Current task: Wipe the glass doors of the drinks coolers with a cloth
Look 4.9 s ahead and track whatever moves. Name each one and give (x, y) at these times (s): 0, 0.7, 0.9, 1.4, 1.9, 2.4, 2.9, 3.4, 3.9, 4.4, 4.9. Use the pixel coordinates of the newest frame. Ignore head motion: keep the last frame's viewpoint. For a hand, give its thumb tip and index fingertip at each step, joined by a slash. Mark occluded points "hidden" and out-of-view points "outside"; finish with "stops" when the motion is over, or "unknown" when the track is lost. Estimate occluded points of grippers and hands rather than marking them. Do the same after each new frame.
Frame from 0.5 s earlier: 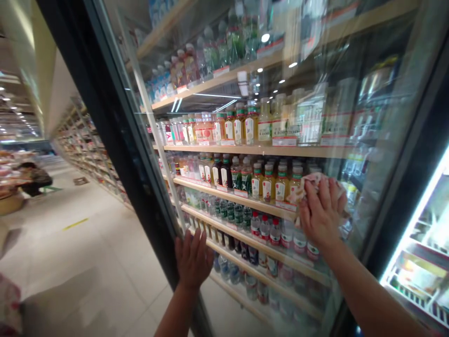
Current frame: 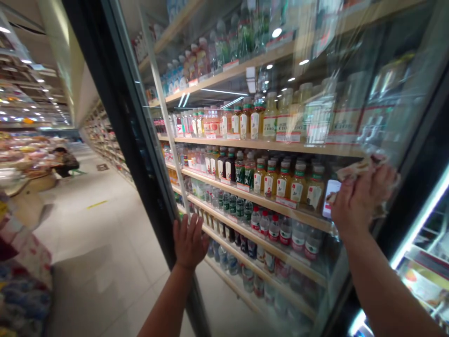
patterned cleaning cloth: (366, 183) (256, 175) (229, 190) (211, 167) (210, 126) (241, 109) (276, 112) (326, 93) (399, 109) (348, 83) (258, 97)
left hand: (206, 232)/(202, 221) (204, 241)/(200, 228) (203, 240)/(201, 226) (206, 239)/(205, 224) (206, 237)/(205, 222) (210, 187)/(198, 165) (212, 189)/(199, 168) stops
right hand: (339, 186)/(367, 165) (237, 185)/(238, 159) (215, 195)/(207, 172) (197, 173)/(187, 148) (195, 142)/(187, 113) (221, 127)/(218, 94) (253, 118)/(261, 85) (305, 111)/(322, 73) (372, 116)/(407, 88) (321, 96)/(347, 54) (239, 114)/(239, 73)

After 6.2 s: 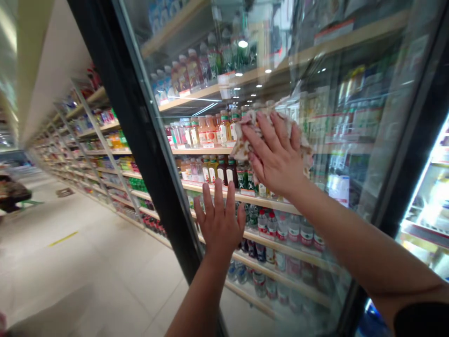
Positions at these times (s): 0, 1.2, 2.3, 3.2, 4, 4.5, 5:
patterned cleaning cloth: (271, 140) (373, 144) (332, 171) (273, 210) (338, 194) (369, 195) (310, 219)
right hand: (252, 151)/(244, 121) (357, 147)/(371, 122) (304, 182)/(311, 159) (258, 222)/(250, 205) (324, 204)/(332, 187) (355, 202)/(371, 184) (298, 231)/(304, 211)

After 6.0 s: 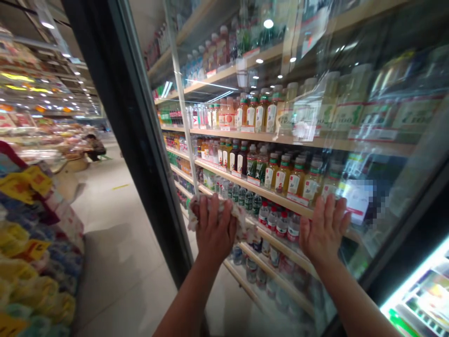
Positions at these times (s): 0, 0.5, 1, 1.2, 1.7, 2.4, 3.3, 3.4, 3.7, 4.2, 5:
patterned cleaning cloth: (219, 217) (210, 216) (205, 207) (211, 214) (227, 206) (247, 203) (248, 183) (249, 198) (241, 193) (233, 205) (225, 217)
left hand: (231, 218)/(231, 202) (222, 219)/(220, 202) (222, 213)/(220, 196) (223, 212)/(220, 196) (239, 206)/(240, 188) (262, 211)/(265, 193) (264, 191)/(263, 168) (263, 201)/(263, 181) (256, 198)/(253, 178) (246, 209)/(244, 192) (235, 222)/(235, 207)
right hand: (303, 218)/(321, 200) (300, 217)/(319, 200) (297, 216)/(315, 200) (297, 216)/(315, 199) (296, 216)/(314, 199) (298, 216)/(315, 199) (297, 214)/(314, 196) stops

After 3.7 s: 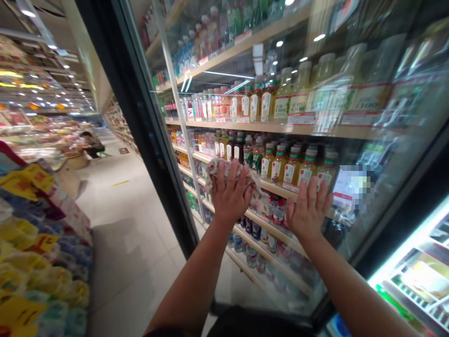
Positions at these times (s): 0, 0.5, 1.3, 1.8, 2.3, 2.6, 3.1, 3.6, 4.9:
patterned cleaning cloth: (235, 182) (228, 193) (221, 205) (207, 207) (203, 204) (212, 201) (231, 204) (255, 203) (207, 173)
left hand: (249, 186)/(246, 167) (241, 197)/(238, 181) (231, 210)/(230, 195) (219, 210)/(213, 194) (215, 207)/(207, 192) (226, 204)/(218, 188) (244, 207)/(244, 193) (268, 209)/(272, 193) (226, 173)/(210, 152)

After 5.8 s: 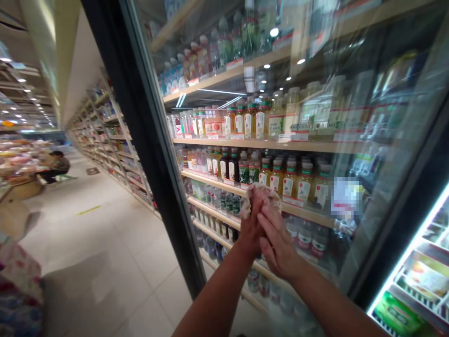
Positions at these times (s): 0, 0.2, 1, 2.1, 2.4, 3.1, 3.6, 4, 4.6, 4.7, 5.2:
patterned cleaning cloth: (260, 201) (263, 200) (298, 200) (297, 200) (283, 211) (300, 184) (319, 202) (360, 211) (382, 205) (374, 198) (311, 194)
left hand: (267, 220)/(271, 200) (255, 226)/(253, 215) (237, 225)/(229, 205) (239, 226)/(229, 208) (238, 225)/(229, 208) stops
right hand: (265, 238)/(263, 218) (254, 233)/(255, 206) (285, 215)/(283, 193) (281, 211)/(287, 191) (275, 218)/(271, 200) (284, 200)/(289, 178) (305, 203)/(317, 182) (343, 201)/(370, 183) (365, 196)/(399, 181) (357, 192)/(388, 175) (299, 199)/(309, 177)

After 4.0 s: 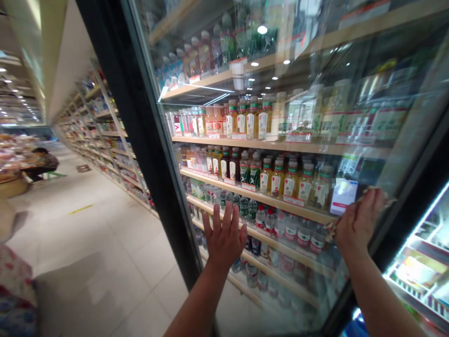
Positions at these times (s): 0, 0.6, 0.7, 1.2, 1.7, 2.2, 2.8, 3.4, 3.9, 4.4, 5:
patterned cleaning cloth: (361, 212) (380, 206) (374, 199) (318, 196) (283, 203) (267, 206) (283, 212) (315, 205) (335, 205) (359, 219) (363, 225)
right hand: (345, 202)/(372, 185) (365, 197)/(397, 184) (358, 194)/(387, 178) (305, 201)/(316, 181) (273, 212)/(270, 192) (261, 219)/(251, 201) (275, 222)/(270, 205) (303, 214)/(307, 196) (318, 217)/(328, 199) (345, 219)/(362, 202) (354, 222)/(370, 205)

